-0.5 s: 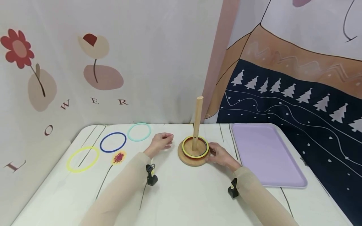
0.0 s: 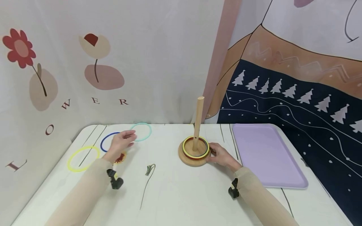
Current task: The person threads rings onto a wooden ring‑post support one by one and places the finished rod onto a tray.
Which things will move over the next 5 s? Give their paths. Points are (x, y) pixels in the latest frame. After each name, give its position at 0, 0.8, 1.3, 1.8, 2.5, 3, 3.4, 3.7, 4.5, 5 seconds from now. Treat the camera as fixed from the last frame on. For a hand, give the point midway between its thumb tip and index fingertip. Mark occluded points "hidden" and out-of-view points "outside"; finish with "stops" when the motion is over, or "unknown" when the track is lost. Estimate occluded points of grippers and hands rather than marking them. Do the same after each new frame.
yellow plastic ring: (84, 159) (84, 159) (84, 159) (84, 159) (85, 163) (92, 153) (97, 146) (112, 135) (157, 110) (180, 107)
left hand: (130, 134) (81, 146) (66, 154) (62, 163) (61, 168) unknown

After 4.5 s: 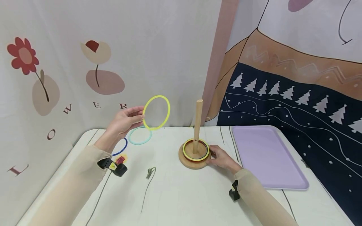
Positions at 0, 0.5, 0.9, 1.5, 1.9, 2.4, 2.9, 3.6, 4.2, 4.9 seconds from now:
yellow plastic ring: (157, 112) (180, 109) (191, 109) (197, 119) (194, 137) (195, 146) (196, 148) stops
left hand: (138, 113) (162, 108) (173, 107) (179, 117) (177, 134) (178, 141) (181, 142) (181, 144) (166, 138) (124, 137)

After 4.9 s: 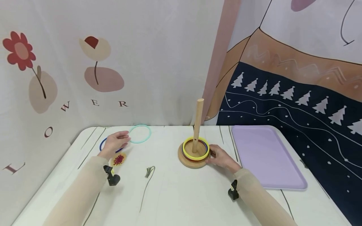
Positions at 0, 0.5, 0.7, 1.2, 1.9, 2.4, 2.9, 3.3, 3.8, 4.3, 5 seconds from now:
dark blue plastic ring: (113, 144) (113, 144) (113, 144) (113, 144) (113, 144) (114, 145) (114, 148) (114, 146) (123, 132) (142, 116) (169, 107)
left hand: (123, 136) (106, 139) (101, 141) (94, 145) (95, 148) (95, 150) (94, 152) (94, 151) (106, 137) (125, 120) (151, 108)

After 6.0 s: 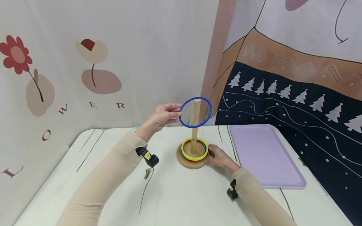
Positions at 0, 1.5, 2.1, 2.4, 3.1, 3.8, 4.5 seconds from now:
dark blue plastic ring: (196, 112) (195, 147) stops
left hand: (176, 110) (179, 142) (179, 143) (179, 142) (148, 134) (125, 133) (120, 135)

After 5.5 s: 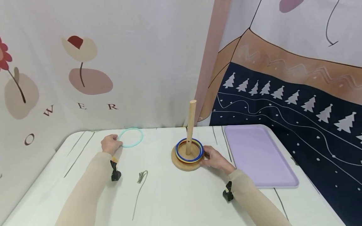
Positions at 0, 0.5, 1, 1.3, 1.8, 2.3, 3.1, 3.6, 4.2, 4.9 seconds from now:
mint green plastic ring: (131, 138) (130, 140) (131, 141) (132, 136) (140, 124) (154, 114) (178, 107) (191, 111) (193, 129) (190, 147)
left hand: (112, 140) (111, 143) (112, 142) (114, 137) (122, 126) (136, 116) (159, 106) (171, 109) (174, 125) (173, 141)

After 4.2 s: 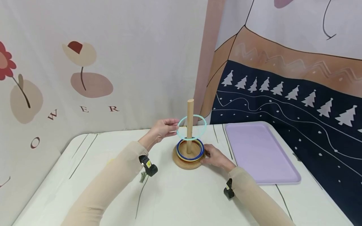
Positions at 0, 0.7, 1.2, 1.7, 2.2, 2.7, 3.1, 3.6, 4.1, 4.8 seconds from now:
mint green plastic ring: (192, 127) (190, 145) stops
left hand: (173, 125) (174, 140) (174, 142) (175, 142) (175, 143) (173, 137) (179, 135) (183, 135) stops
right hand: (194, 155) (194, 156) (194, 157) (194, 157) (194, 156) (194, 156) (194, 157) (196, 153) (220, 144) (269, 144)

